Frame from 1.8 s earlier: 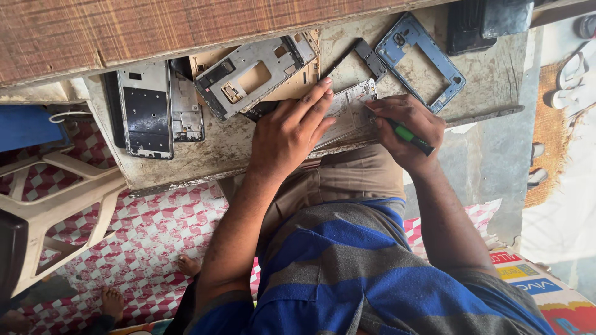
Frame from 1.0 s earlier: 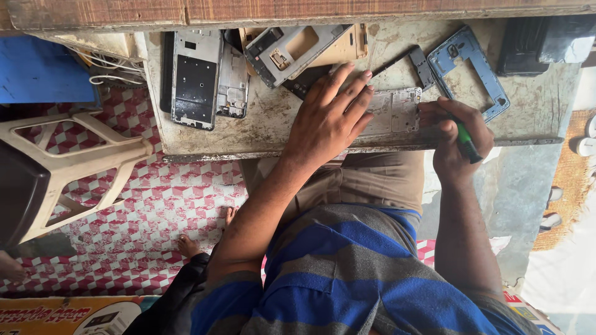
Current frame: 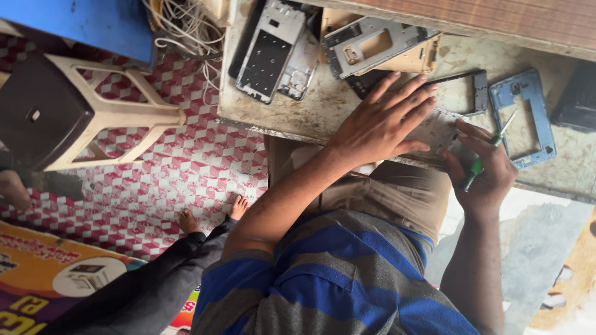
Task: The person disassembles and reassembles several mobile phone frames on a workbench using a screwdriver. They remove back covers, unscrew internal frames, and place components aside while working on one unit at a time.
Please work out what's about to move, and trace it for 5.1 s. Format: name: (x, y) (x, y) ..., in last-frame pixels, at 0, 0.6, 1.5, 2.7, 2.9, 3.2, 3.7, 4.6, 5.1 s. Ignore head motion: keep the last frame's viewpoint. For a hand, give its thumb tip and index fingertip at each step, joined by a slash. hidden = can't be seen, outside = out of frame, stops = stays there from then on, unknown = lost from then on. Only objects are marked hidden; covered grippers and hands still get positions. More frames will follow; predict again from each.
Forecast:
green-handled screwdriver: (488, 154) (479, 149) hidden (471, 159) (481, 150) (474, 141) (473, 140) (458, 154) (472, 145)
silver phone mid-frame: (424, 128) (427, 109) (437, 86) (404, 133) (409, 128) (411, 121) (408, 117) (397, 122) (402, 125)
left hand: (427, 151)/(429, 99) (368, 189)/(363, 182) (357, 162)/(359, 154) (384, 143)/(385, 134) (380, 171)/(381, 161) (357, 188)/(357, 182) (313, 104)/(313, 107) (311, 90)/(305, 97) (327, 101)/(320, 102)
right hand: (441, 148)/(465, 137) (444, 148)/(458, 136) (459, 122)/(460, 114) (431, 160)/(449, 147) (428, 155)/(456, 134) (418, 151)/(452, 125) (420, 153)/(454, 129) (425, 157)/(453, 135) (418, 160)/(446, 131)

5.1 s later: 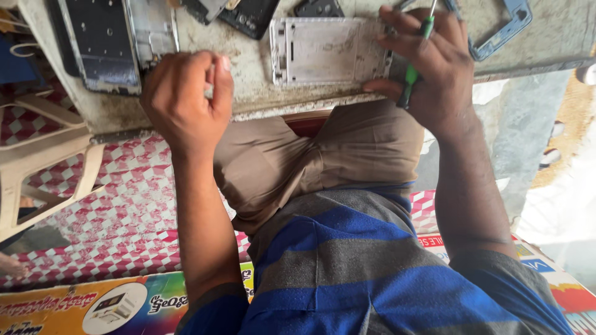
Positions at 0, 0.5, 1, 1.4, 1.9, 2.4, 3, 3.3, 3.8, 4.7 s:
green-handled screwdriver: (421, 47) (428, 37) (499, 17) (450, 45) (333, 189) (299, 179) (297, 194) (301, 164) (302, 153) (315, 170)
silver phone mid-frame: (332, 51) (322, 63) (315, 56) (316, 49) (319, 56) stops
left hand: (220, 59)/(213, 64) (287, 110)/(260, 43) (271, 103)/(249, 42) (262, 99)/(248, 39) (204, 203)/(206, 202) (245, 224)/(248, 228) (264, 224)/(260, 218) (263, 217)/(264, 219) (263, 206)/(264, 210) (270, 227)/(242, 229)
right hand: (363, 91)/(384, 40) (368, 59)/(382, 28) (424, 17)/outside (416, 45)/(418, 28) (323, 197)/(308, 195) (313, 193)/(300, 188) (314, 207)/(298, 202) (295, 185)/(292, 175) (293, 163)/(282, 147) (295, 194)/(299, 182)

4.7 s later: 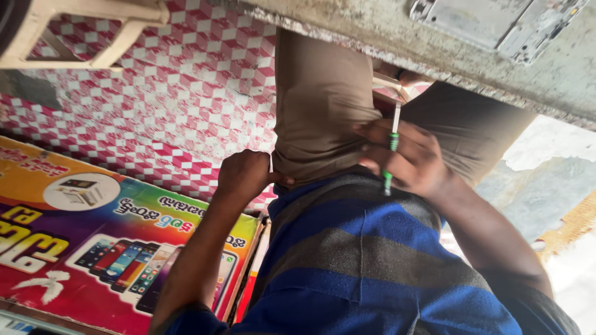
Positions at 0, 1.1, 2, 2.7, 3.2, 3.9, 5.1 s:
green-handled screwdriver: (393, 147) (474, 156) (563, 47) outside outside (573, 116) (530, 118)
silver phone mid-frame: (494, 19) (494, 19) (487, 11) (510, 26) (489, 30) (458, 42) (455, 32)
left hand: (289, 184)/(260, 173) (321, 106)/(276, 70) (323, 120)/(297, 74) (304, 130)/(301, 112) (443, 85)/(479, 12) (424, 82)/(448, 30) (469, 106)/(457, 59)
right hand: (357, 161)/(370, 150) (435, 159)/(447, 147) (461, 82)/(515, 32) (495, 79)/(553, 54) outside/(586, 111) (531, 88)/(553, 74) (494, 79)/(523, 66)

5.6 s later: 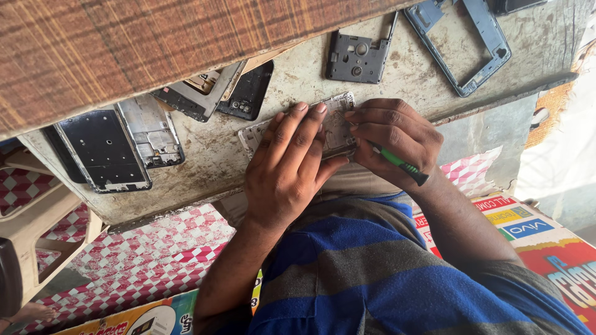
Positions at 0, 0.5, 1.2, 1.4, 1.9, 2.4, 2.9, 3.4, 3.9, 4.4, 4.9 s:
green-handled screwdriver: (388, 155) (398, 150) (408, 141) (410, 139) (406, 140) (415, 133) (410, 139) (405, 146) (410, 143) (408, 147) (400, 150)
right hand: (351, 136)/(357, 129) (365, 128)/(366, 126) (362, 123)/(364, 124) (361, 126)/(358, 121) (360, 133)/(354, 123) (361, 125)/(364, 110) (358, 125)/(357, 118) (351, 127)/(349, 118) (363, 124)/(363, 119) (353, 124)/(353, 117) (349, 128)/(352, 118)

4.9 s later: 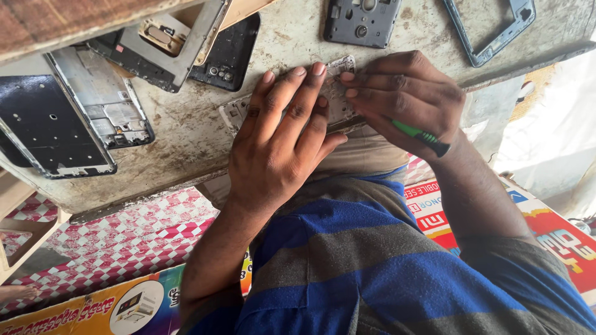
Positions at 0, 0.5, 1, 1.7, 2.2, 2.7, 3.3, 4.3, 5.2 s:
green-handled screwdriver: (405, 128) (414, 122) (413, 127) (402, 132) (408, 131) (409, 129) (422, 131) (442, 50) (449, 60)
left hand: (343, 139)/(318, 106) (344, 139)/(317, 113) (342, 138)/(317, 106) (348, 135)/(316, 105) (349, 137)/(317, 107) (346, 138)/(318, 110) (339, 139)/(316, 108) (333, 128)/(319, 103) (334, 133)/(317, 97)
right hand: (348, 102)/(353, 90) (354, 94)/(358, 88) (352, 104)/(354, 94) (341, 106)/(348, 97) (357, 93)/(353, 90) (353, 98)/(350, 92) (359, 104)/(374, 95) (514, 24)/(446, 49) (507, 43)/(408, 90)

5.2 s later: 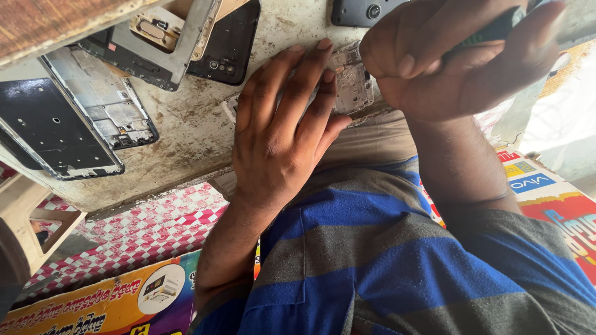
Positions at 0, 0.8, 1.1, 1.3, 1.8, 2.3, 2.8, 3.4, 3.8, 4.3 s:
green-handled screwdriver: (475, 39) (445, 11) (432, 5) (427, 5) (394, 4) (438, 4) (431, 3) outside outside outside
right hand: (546, 17)/(427, 75) outside/(426, 40) outside/(426, 41) outside/(424, 35) outside/(393, 31) outside/(435, 36) outside/(429, 34) outside/(418, 27) outside/(425, 22) outside/(426, 24)

